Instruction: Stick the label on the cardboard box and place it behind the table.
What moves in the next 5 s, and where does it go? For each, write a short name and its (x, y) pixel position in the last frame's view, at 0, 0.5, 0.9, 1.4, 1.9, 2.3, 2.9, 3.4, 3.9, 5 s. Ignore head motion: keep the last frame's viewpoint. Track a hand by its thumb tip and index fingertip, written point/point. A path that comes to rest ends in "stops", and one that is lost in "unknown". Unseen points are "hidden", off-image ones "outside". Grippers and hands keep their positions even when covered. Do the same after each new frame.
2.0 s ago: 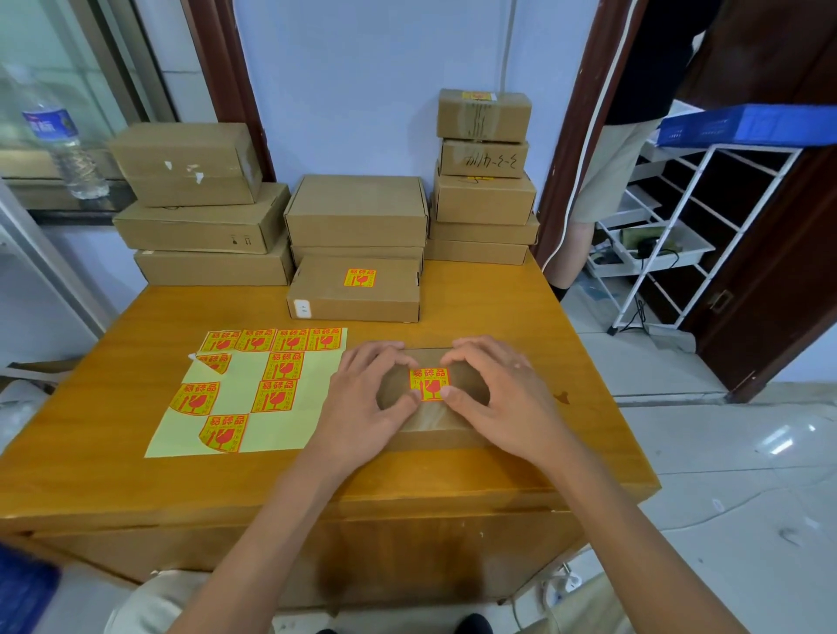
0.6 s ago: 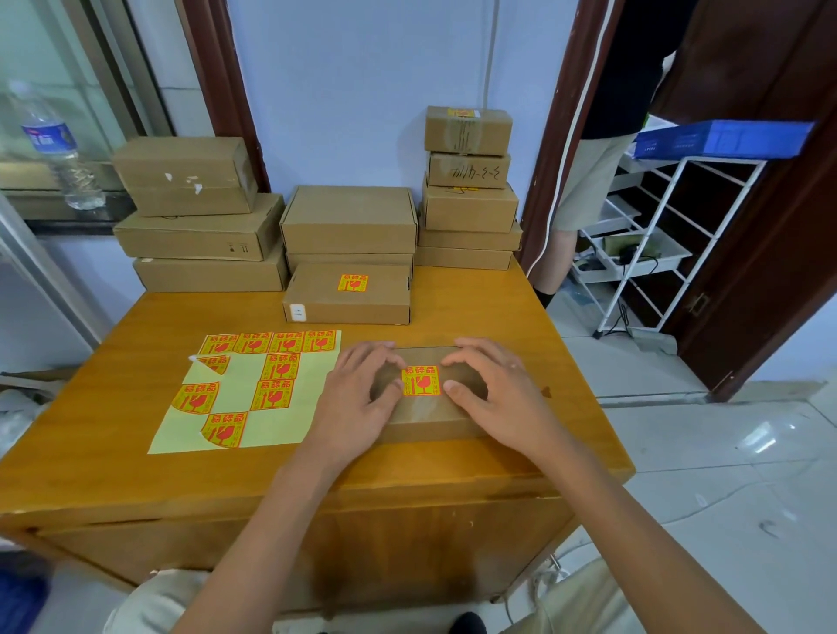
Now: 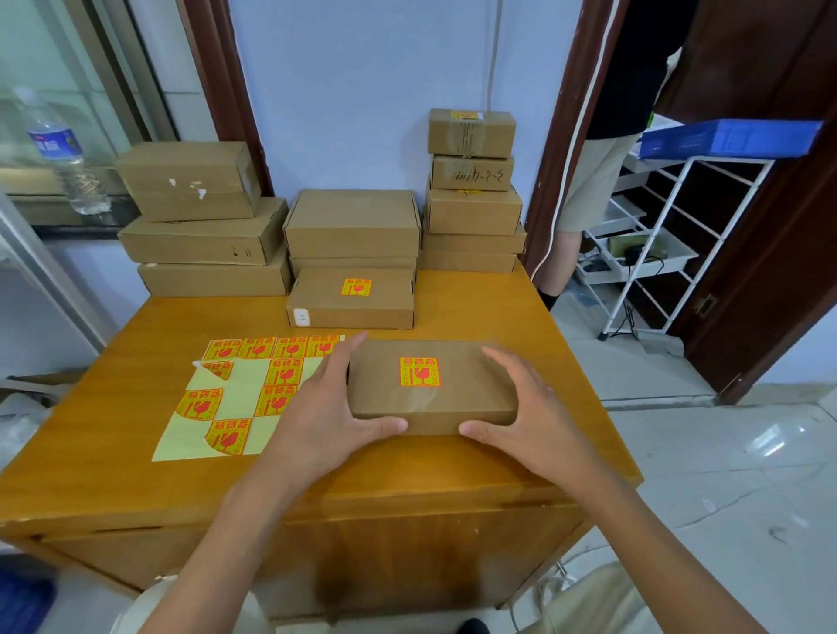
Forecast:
small taped cardboard box: (429, 384) (348, 279) (346, 272) (355, 272) stops
wide flat cardboard box: (353, 221) (353, 221) (353, 221) (353, 221) (353, 221) (353, 214) (377, 214) (436, 383) stops
yellow and red fragile sticker: (218, 369) (218, 369) (218, 369) (218, 369) (218, 369) (218, 369) (218, 369) (218, 369) (218, 369) (277, 345)
left hand: (409, 424)/(364, 328) (324, 301)/(287, 246) (325, 297)/(284, 251) (329, 306)/(291, 251) (316, 282)/(276, 244) (306, 210)/(279, 194) (280, 226)/(261, 194) (386, 463)/(339, 405) (255, 441)/(242, 405) (228, 335)/(256, 361)
right hand: (457, 425)/(484, 345) (367, 303)/(403, 246) (367, 295)/(397, 252) (375, 294)/(412, 250) (378, 292)/(429, 240) (405, 216)/(418, 202) (433, 226)/(476, 193) (478, 430)/(528, 390) (372, 428)/(385, 390) (262, 358)/(278, 363)

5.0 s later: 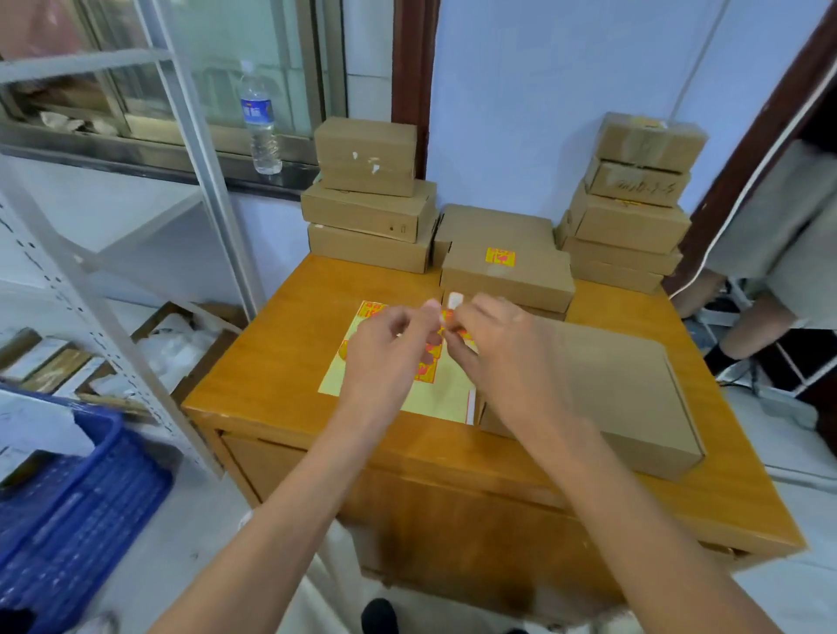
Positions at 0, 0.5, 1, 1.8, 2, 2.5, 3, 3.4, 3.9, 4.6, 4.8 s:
yellow and red fragile sticker: (449, 318) (575, 340) (582, 353) (579, 366) stops
left hand: (430, 299)/(442, 328) (558, 346)/(570, 360) (594, 350)/(581, 372) (578, 358)/(569, 365) (574, 359)/(563, 366) (573, 364)/(582, 349) (576, 362)/(576, 348) (577, 362)/(574, 347) (578, 359)/(573, 346) (585, 363)/(580, 346) (593, 367)/(581, 349)
right hand: (446, 326)/(458, 333) (587, 358)/(597, 351) (606, 342)/(609, 353) (595, 353)/(604, 371) (593, 354)/(606, 372) (591, 363)/(599, 353) (594, 368)/(596, 356) (599, 372)/(597, 356) (598, 373)/(597, 356) (590, 373)/(589, 348) (586, 366)/(588, 351)

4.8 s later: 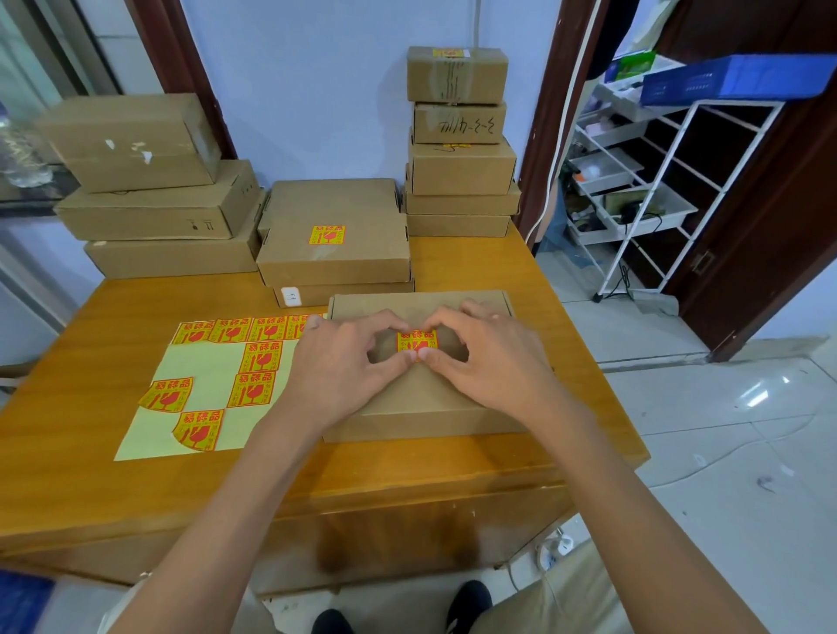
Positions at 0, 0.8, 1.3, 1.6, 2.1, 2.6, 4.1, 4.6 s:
yellow and red fragile sticker: (417, 344) (417, 345) (417, 346) (417, 346) (418, 345) (416, 350) (400, 318) (400, 318)
left hand: (419, 345)/(413, 324) (413, 341)/(406, 323) (409, 346)/(402, 329) (392, 341)/(397, 328) (408, 411)/(341, 325) (406, 429)/(340, 332) (246, 111)/(247, 136) (297, 145)/(273, 172)
right hand: (417, 344)/(423, 323) (429, 345)/(431, 327) (429, 348)/(428, 325) (431, 344)/(430, 330) (470, 374)/(484, 321) (468, 424)/(491, 337) (350, 137)/(356, 144) (358, 163)/(380, 167)

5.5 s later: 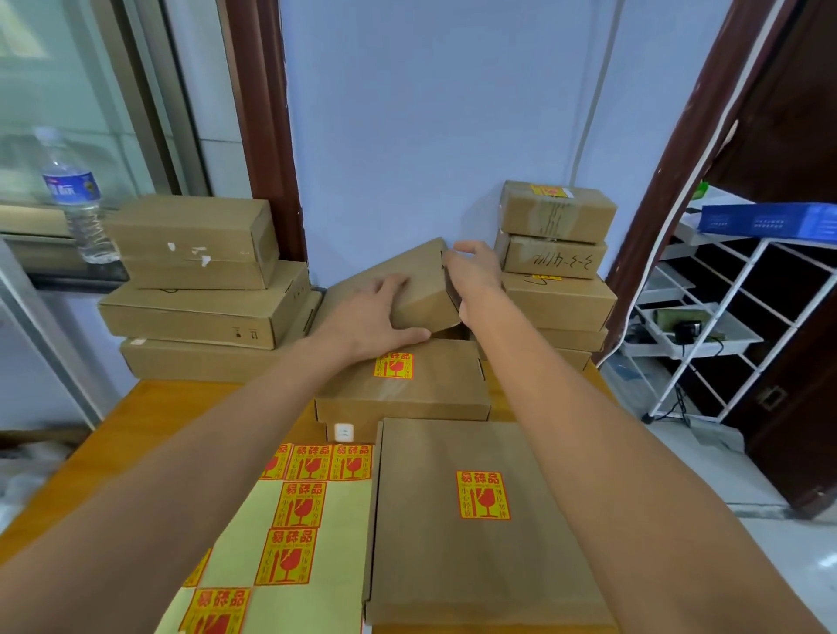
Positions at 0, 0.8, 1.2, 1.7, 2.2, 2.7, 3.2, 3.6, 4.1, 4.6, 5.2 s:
wide flat cardboard box: (388, 294) (414, 228) (542, 462) (526, 516) stops
yellow and red fragile sticker: (197, 569) (197, 569) (197, 569) (197, 569) (197, 569) (176, 561) (162, 454) (247, 540) (510, 460) (498, 447) (498, 465)
left hand: (431, 328)/(405, 275) (336, 185)/(323, 196) (394, 433)/(396, 386) (450, 558)/(394, 458) outside/(160, 607) outside outside (131, 602)/outside (495, 490)/(500, 524) (491, 456)/(472, 490) (498, 477)/(487, 443)
right hand: (444, 250)/(452, 245) (507, 172)/(521, 144) (662, 425)/(657, 383) (634, 487)/(631, 436) outside/(306, 607) outside/(193, 587) (154, 468)/(150, 480) (227, 614)/(256, 626) (546, 478)/(572, 500) (513, 445)/(535, 470) (514, 477)/(508, 430)

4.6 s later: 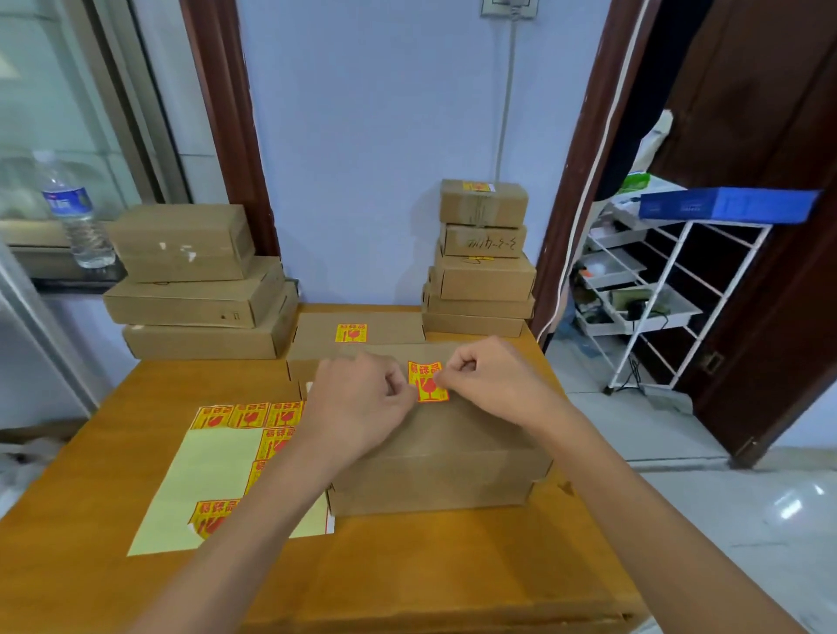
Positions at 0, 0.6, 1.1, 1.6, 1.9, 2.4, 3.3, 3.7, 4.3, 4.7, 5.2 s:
wide flat cardboard box: (435, 409) (435, 409) (435, 409) (435, 409) (435, 409) (435, 409) (435, 409) (435, 409) (435, 409) (435, 409) (487, 445)
yellow and red fragile sticker: (428, 380) (427, 394) (427, 397) (427, 397) (428, 396) (427, 397) (427, 395) (427, 397) (427, 398) (428, 398) (482, 417)
left hand: (414, 379)/(399, 401) (420, 393)/(413, 372) (418, 400)/(413, 379) (417, 400)/(412, 377) (415, 396)/(410, 386) (410, 386)/(407, 386) (429, 398)/(419, 376) (427, 402)/(426, 380) (422, 401)/(422, 382) (404, 390)/(401, 360) (433, 528)/(380, 410)
right hand: (434, 374)/(451, 392) (431, 393)/(427, 362) (443, 397)/(435, 378) (443, 394)/(439, 382) (445, 394)/(444, 387) (439, 389)/(444, 374) (435, 395)/(430, 372) (434, 396)/(430, 377) (436, 395)/(429, 380) (445, 394)/(437, 380) (589, 434)/(591, 381)

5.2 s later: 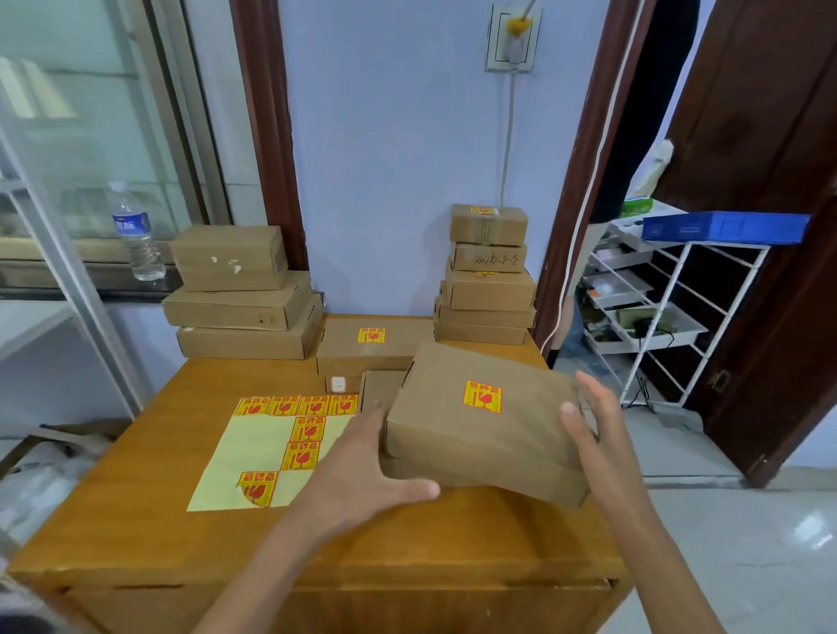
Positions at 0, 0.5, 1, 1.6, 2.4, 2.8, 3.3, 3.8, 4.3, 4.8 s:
small taped cardboard box: (375, 344) (375, 344) (375, 344) (375, 344) (375, 344) (375, 344) (375, 344) (375, 344) (374, 343) (391, 325)
small cardboard box with white tag: (352, 383) (352, 383) (352, 383) (352, 383) (352, 383) (352, 383) (352, 383) (352, 383) (373, 366) (384, 356)
wide flat cardboard box: (395, 418) (395, 418) (395, 418) (395, 418) (432, 411) (418, 431) (356, 263) (355, 278) stops
wide flat cardboard box: (487, 418) (403, 268) (365, 256) (370, 292) (320, 331) stops
yellow and red fragile sticker: hidden (434, 413) (434, 413) (434, 413) (432, 409) (422, 421) (364, 258) (358, 275) stops
yellow and red fragile sticker: (483, 396) (401, 248) (361, 250) (369, 285) (364, 305) (364, 305) hidden hidden hidden hidden
left hand: (441, 483)/(398, 392) (351, 300)/(318, 245) (347, 290)/(320, 247) (350, 301)/(335, 282) (388, 439)/(356, 363) (385, 488)/(367, 387) (326, 292)/(319, 257) (322, 304)/(329, 292) (327, 327)/(326, 343) (354, 318)/(344, 328)
right hand: (568, 405)/(576, 370) (445, 300)/(480, 212) (389, 286)/(390, 219) (386, 292)/(394, 272) (467, 398)/(486, 364) (465, 507)/(470, 411) (403, 304)/(407, 270) (388, 301)/(388, 287) (425, 337)/(439, 344) (433, 325)/(435, 335)

